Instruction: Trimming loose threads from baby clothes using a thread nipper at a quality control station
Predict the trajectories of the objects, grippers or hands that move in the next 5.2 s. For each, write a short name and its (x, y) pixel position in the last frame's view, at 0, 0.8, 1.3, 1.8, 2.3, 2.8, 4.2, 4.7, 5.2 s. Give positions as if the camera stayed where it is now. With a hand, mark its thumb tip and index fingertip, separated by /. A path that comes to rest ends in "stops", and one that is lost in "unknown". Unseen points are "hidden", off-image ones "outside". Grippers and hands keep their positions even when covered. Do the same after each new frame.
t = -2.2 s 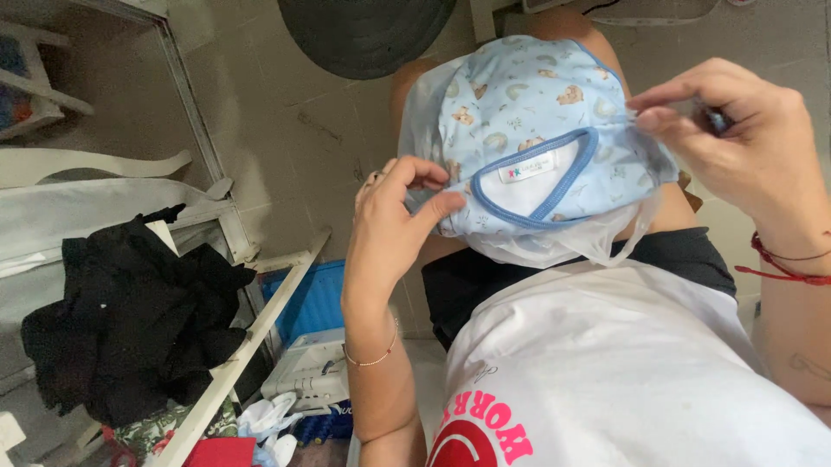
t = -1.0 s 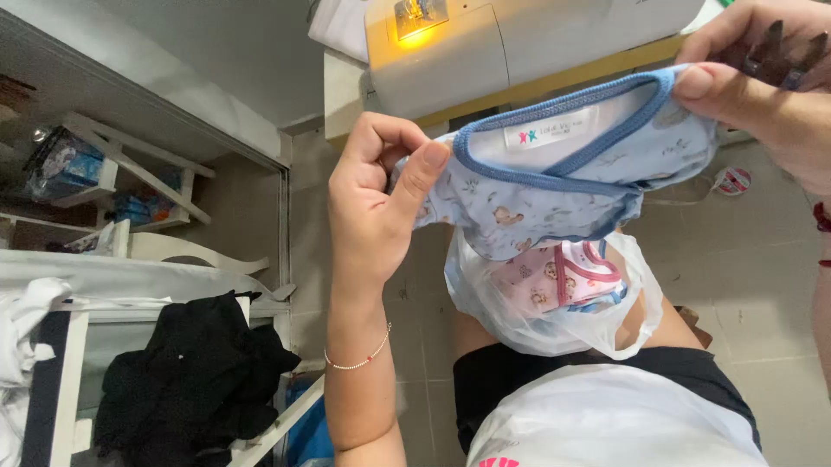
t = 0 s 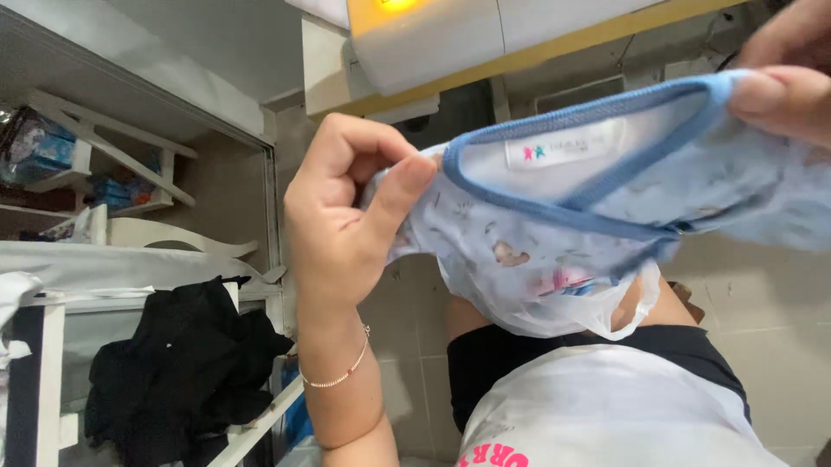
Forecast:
blue printed baby bodysuit: (584, 208) (528, 218) (527, 217) (525, 219) (526, 219) (536, 213) (567, 299) (571, 363) (598, 356)
pink printed baby bodysuit: (561, 282) (561, 282) (561, 282) (561, 282) (561, 282) (561, 282) (561, 282) (561, 282) (596, 192)
blue-handled thread nipper: hidden (592, 118) (592, 114) (601, 110) (597, 114) (607, 110) hidden (656, 364) (644, 239)
left hand: (425, 157)/(407, 164) (458, 161)/(458, 170) (457, 163)/(455, 169) (454, 164)/(452, 170) (454, 169)/(447, 172) (461, 174)/(453, 178) (489, 327)/(487, 310) (509, 334)/(513, 326) (570, 275)/(544, 225)

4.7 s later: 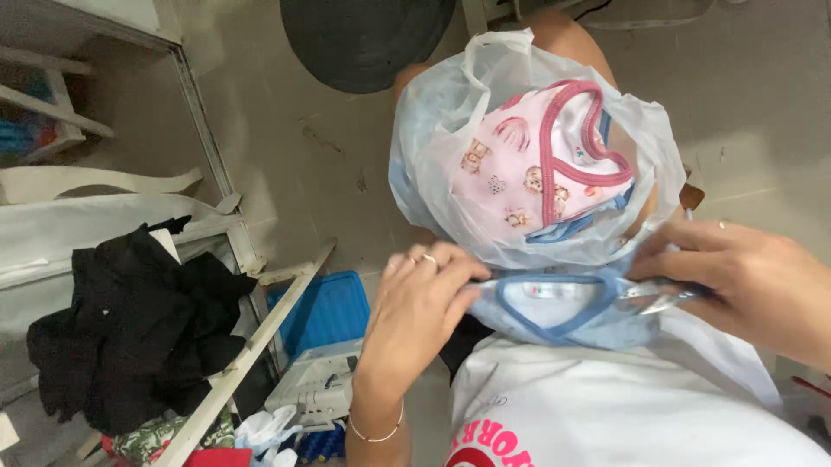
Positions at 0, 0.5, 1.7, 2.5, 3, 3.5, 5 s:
blue printed baby bodysuit: (561, 309) (595, 299) stops
pink printed baby bodysuit: (543, 158) (559, 162) (558, 168) (561, 229) (563, 233) (562, 233) (567, 238)
blue-handled thread nipper: (665, 294) (663, 129) (688, 224) (677, 203) (665, 175) (658, 168) (696, 152)
left hand: (483, 286)/(487, 274) (561, 200)/(522, 130) (516, 205)/(480, 204) (530, 240)/(494, 206) (512, 180)/(506, 187) (502, 177)/(503, 186) (509, 189)/(495, 170)
right hand: (662, 291)/(633, 281) (614, 125)/(616, 131) (654, 248)/(651, 261) (622, 226)/(640, 212) (617, 183)/(625, 189) (624, 172)/(626, 191) (627, 169)/(635, 152)

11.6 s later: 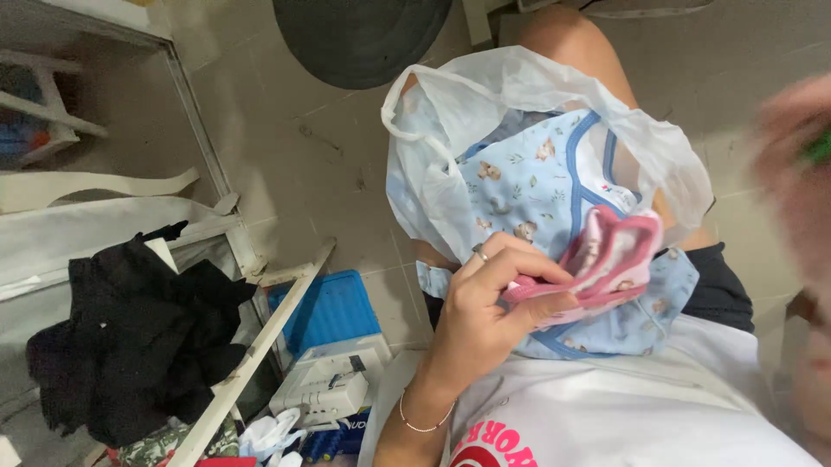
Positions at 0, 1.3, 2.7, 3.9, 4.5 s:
pink printed baby bodysuit: (595, 270) hidden (533, 139) stops
blue printed baby bodysuit: (539, 182) (385, 172) (588, 267) (590, 262) (589, 259)
green-handled seam ripper: hidden hidden (675, 203) (637, 196) (663, 236)
left hand: (570, 299)/(562, 279) (313, 285)/(273, 223) (583, 205)/(560, 192) (586, 212)/(584, 203) (589, 203)/(576, 196)

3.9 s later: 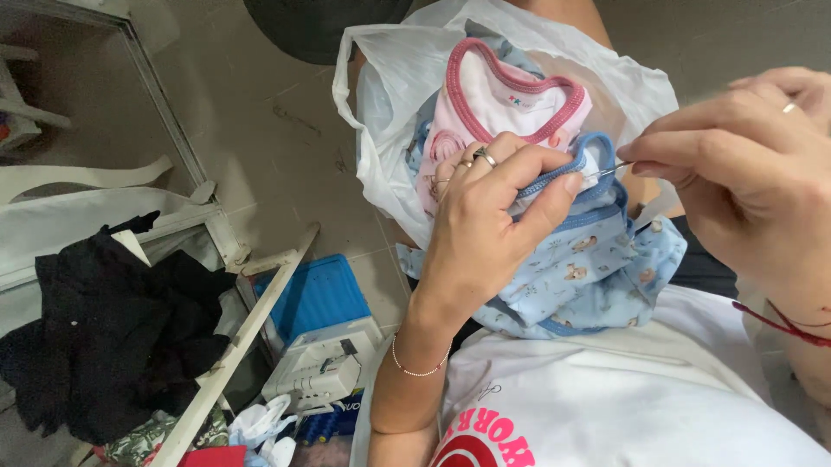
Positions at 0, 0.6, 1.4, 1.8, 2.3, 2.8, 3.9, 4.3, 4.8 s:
green-handled seam ripper: (630, 163) (660, 208) (633, 150) (634, 146) (634, 135) (627, 141) (626, 163) (647, 177) (628, 185)
left hand: (573, 184)/(570, 174) (576, 175)/(562, 167) (566, 167)/(565, 162) (568, 166)/(566, 160) (565, 169)/(566, 157) (568, 169)/(567, 156) (573, 169)/(570, 159) stops
right hand: (651, 140)/(629, 160) (707, 181)/(671, 186) (709, 110)/(619, 145) (709, 107)/(624, 141) (705, 98)/(620, 130) (672, 92)/(612, 134) (643, 127)/(627, 154) (603, 140)/(607, 141) (646, 145)/(603, 173)

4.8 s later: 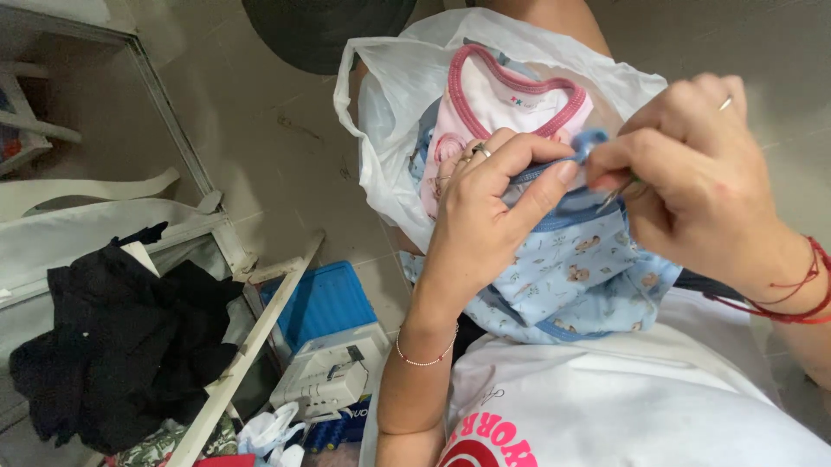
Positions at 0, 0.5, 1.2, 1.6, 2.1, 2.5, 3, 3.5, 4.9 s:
blue printed baby bodysuit: (574, 236) (551, 230) (539, 233) (539, 233) (544, 238) (531, 241) (552, 229) stops
green-handled seam ripper: (623, 189) (753, 71) (553, 171) (546, 197) (536, 232) (527, 261) (545, 213) (560, 170) (562, 168)
left hand: (566, 172)/(568, 162) (502, 164)/(520, 151) (505, 184)/(512, 167) (516, 191)/(517, 163) (535, 195)/(508, 159) (542, 188)/(517, 157) (517, 173)/(506, 143) stops
right hand: (639, 150)/(598, 179) (737, 86)/(722, 26) (620, 126)/(561, 168) (571, 146)/(563, 174) (571, 147)/(570, 188) (576, 209)/(564, 238) (629, 127)/(568, 172) (621, 126)/(571, 169) (630, 129)/(571, 164)

